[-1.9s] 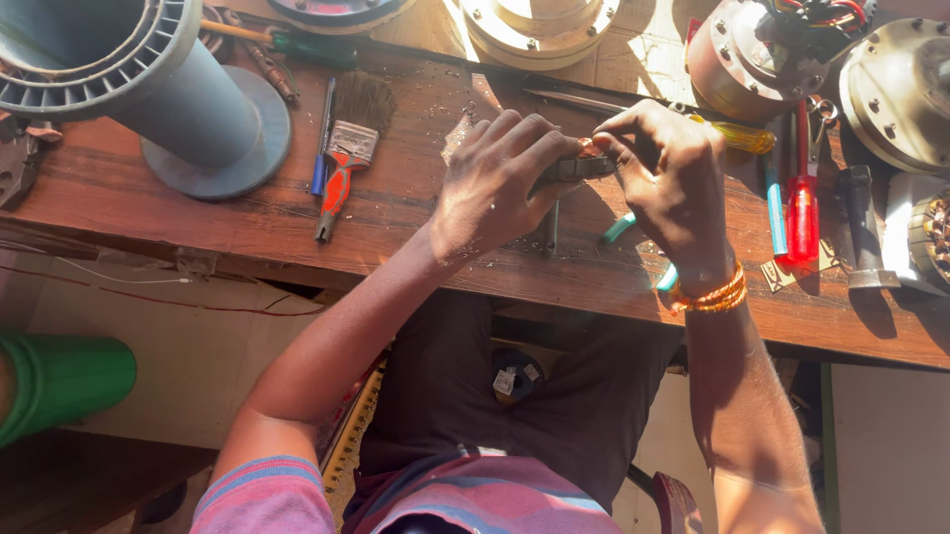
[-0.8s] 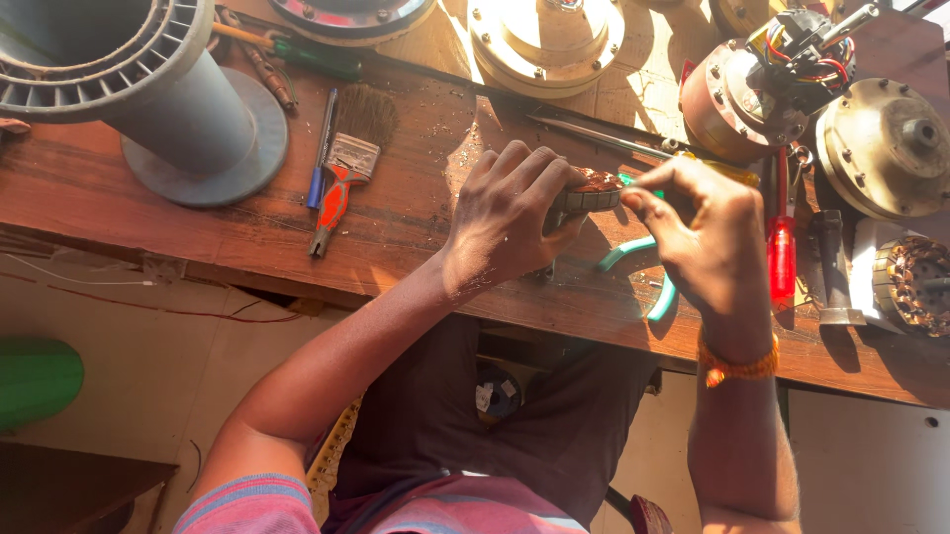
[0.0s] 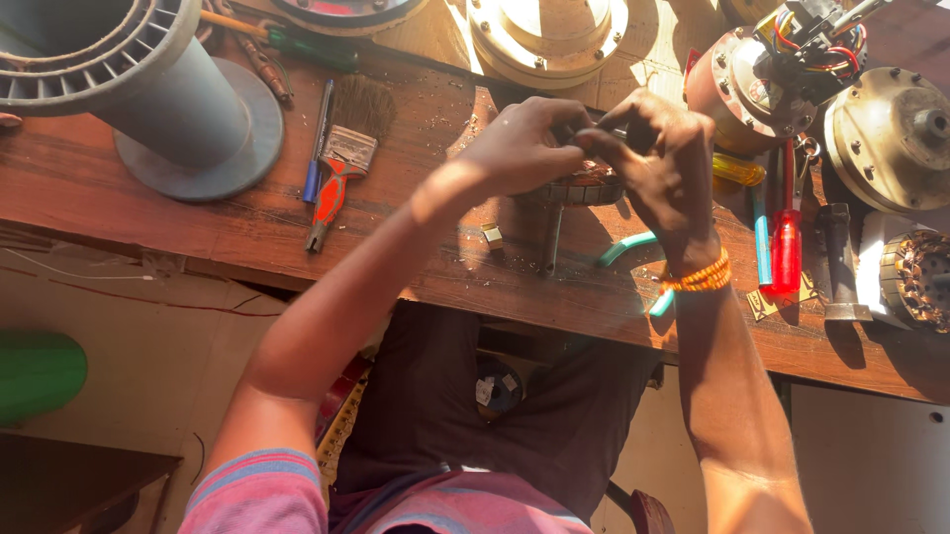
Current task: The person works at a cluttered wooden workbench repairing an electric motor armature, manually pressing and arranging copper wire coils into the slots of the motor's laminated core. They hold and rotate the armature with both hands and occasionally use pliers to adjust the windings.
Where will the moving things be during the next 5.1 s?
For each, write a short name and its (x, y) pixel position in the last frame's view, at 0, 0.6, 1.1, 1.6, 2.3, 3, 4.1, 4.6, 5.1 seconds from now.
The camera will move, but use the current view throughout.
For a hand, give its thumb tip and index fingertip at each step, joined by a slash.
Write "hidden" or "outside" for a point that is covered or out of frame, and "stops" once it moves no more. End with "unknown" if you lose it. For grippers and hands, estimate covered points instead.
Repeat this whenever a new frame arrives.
motor armature with copper windings: (572, 184) (559, 176) (567, 183) (570, 185) (574, 193) (577, 192) (551, 183) (559, 183) (566, 182)
left hand: (588, 156)/(593, 139) (564, 163)/(576, 159) (576, 211)/(576, 144) (577, 205)/(572, 165) (576, 213)/(568, 178) (582, 216)/(572, 178) (542, 170)/(561, 168) (563, 173)/(567, 160) (567, 230)/(586, 158)
right hand: (577, 137)/(605, 121) (565, 212)/(574, 208) (596, 231)/(594, 223) (615, 179)/(620, 164) (618, 189)/(624, 169) (623, 168)/(622, 158) (569, 202)/(578, 190) (573, 217)/(587, 208) (562, 231)/(564, 221)

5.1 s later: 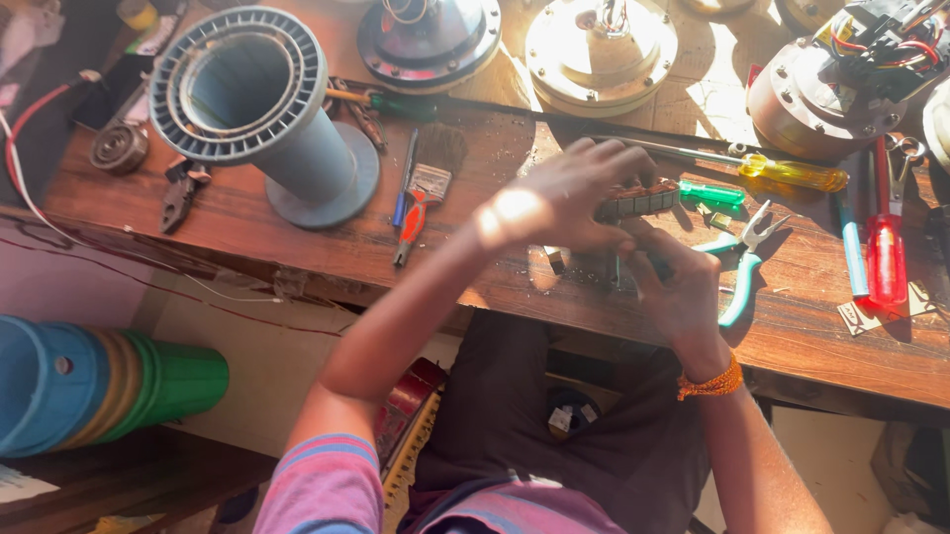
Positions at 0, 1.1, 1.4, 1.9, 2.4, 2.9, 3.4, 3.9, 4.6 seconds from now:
motor armature with copper windings: (626, 200) (614, 208) (618, 208) (605, 205) (612, 206) (618, 208) (617, 208) (619, 202) (609, 203)
left hand: (629, 245)/(645, 177) (628, 232)/(621, 191) (640, 178)/(619, 84) (607, 189)/(633, 95) (608, 239)/(636, 189) (625, 227)/(633, 190) (632, 226)/(634, 191) (638, 217)/(626, 176) (604, 181)/(623, 183)
right hand: (630, 250)/(632, 241) (641, 170)/(643, 172) (628, 175)/(639, 161) (616, 206)/(623, 198) (610, 253)/(609, 244) (666, 229)/(675, 218) (653, 200)/(659, 185) (637, 171)/(643, 170) (610, 223)/(629, 211)

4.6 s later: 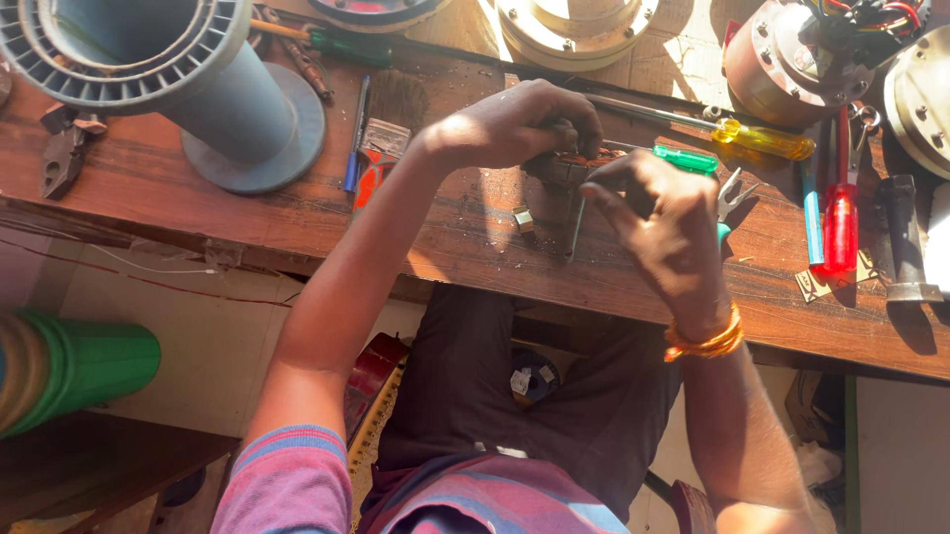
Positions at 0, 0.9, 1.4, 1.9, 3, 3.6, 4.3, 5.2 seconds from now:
left hand: (575, 144)/(594, 146) (589, 196)/(602, 152) (605, 202)/(605, 155) (611, 151)/(618, 141) (594, 200)/(601, 155) (605, 197)/(600, 157) (591, 152)/(596, 147) (603, 195)/(592, 146)
right hand: (582, 190)/(603, 177) (656, 198)/(662, 193) (632, 131)/(638, 125) (617, 122)/(637, 116) (640, 204)/(648, 195) (634, 153)/(644, 148) (607, 145)/(620, 132) (652, 201)/(657, 192)

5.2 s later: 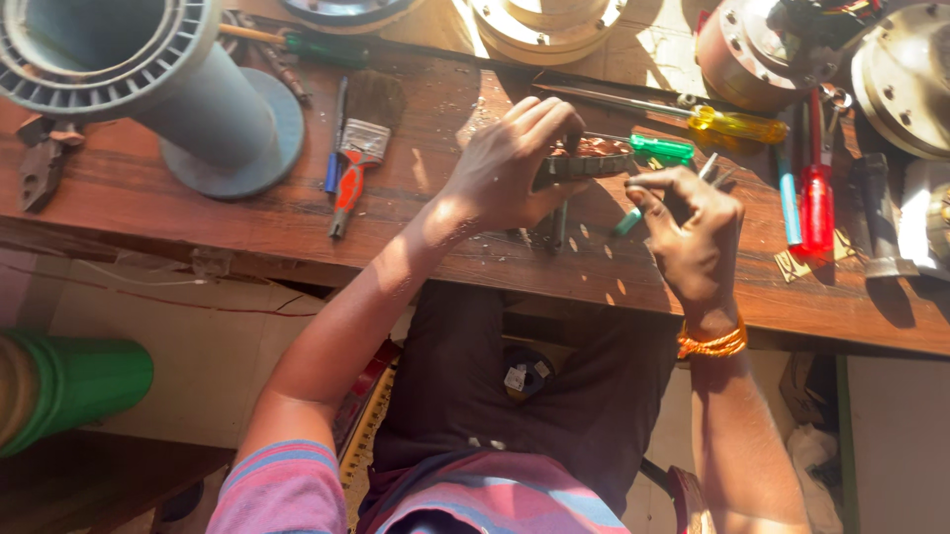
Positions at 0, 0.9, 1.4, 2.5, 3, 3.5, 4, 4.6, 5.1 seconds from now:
left hand: (585, 186)/(571, 138) (599, 132)/(588, 109) (567, 148)/(580, 138) (579, 190)/(582, 136) (590, 189)/(583, 144) (606, 149)/(580, 126) (564, 157)/(576, 152) (574, 195)/(581, 137) (588, 184)/(574, 141)
right hand: (633, 190)/(638, 181) (594, 105)/(607, 96) (581, 171)/(601, 156) (620, 172)/(634, 160) (611, 175)/(625, 157) (600, 117)/(620, 108) (585, 161)/(601, 147) (569, 216)/(578, 206) (642, 173)/(645, 162)

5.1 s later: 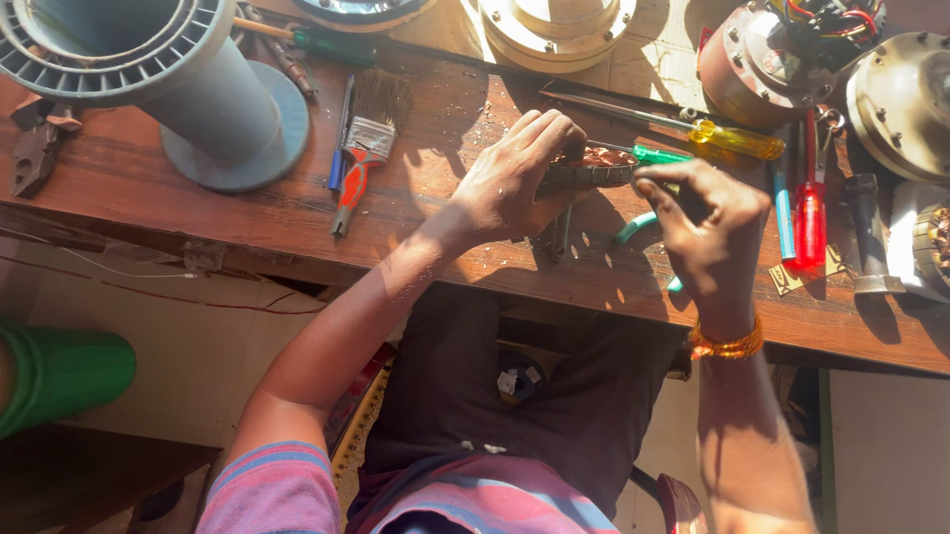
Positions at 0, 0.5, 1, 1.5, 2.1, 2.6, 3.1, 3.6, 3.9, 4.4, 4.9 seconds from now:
left hand: (589, 192)/(577, 149) (590, 201)/(577, 147) (609, 147)/(615, 126) (576, 172)/(593, 150) (590, 193)/(584, 148) (590, 196)/(583, 150) (595, 201)/(589, 156) (615, 149)/(620, 127) (574, 161)/(590, 147) (600, 210)/(598, 131) (587, 198)/(595, 157)
right hand: (643, 183)/(646, 172) (607, 137)/(609, 128) (613, 110)/(628, 105) (575, 208)/(583, 196) (637, 208)/(644, 196) (617, 172)/(623, 154) (630, 138)/(639, 136) (614, 125)/(627, 119) (588, 187)/(600, 172) (590, 223)/(600, 225) (652, 172)/(661, 165)

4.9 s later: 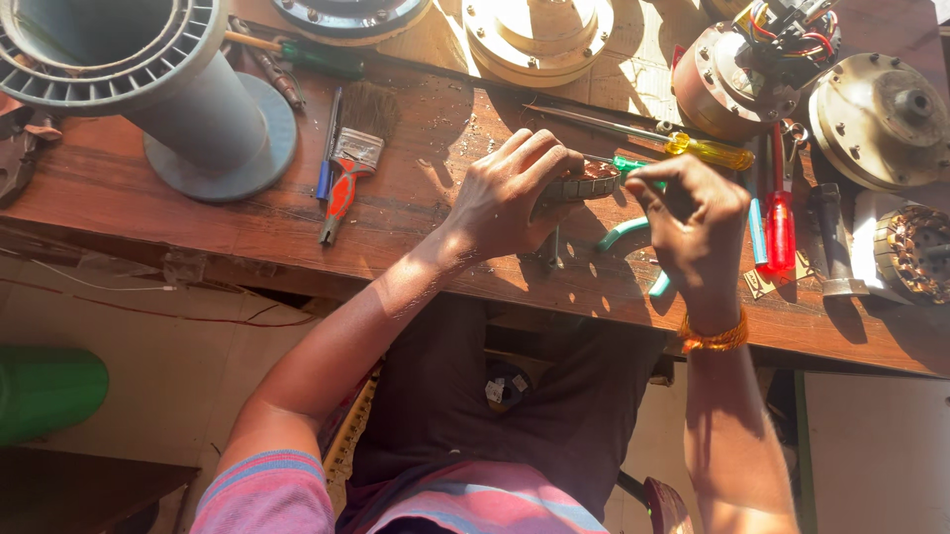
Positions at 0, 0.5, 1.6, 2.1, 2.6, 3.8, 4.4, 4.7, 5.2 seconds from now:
left hand: (570, 208)/(577, 167) (581, 209)/(574, 172) (560, 207)/(565, 172) (575, 215)/(581, 164) (574, 210)/(573, 164) (557, 175)/(569, 171) (581, 218)/(577, 165) (578, 211)/(573, 172) (576, 206)/(563, 176)
right hand: (632, 182)/(639, 175) (622, 157)/(627, 155) (572, 215)/(586, 199) (614, 220)/(615, 208) (605, 179)/(613, 166) (567, 207)/(578, 188) (590, 225)/(602, 218) (618, 198)/(622, 186) (602, 178)/(607, 165)

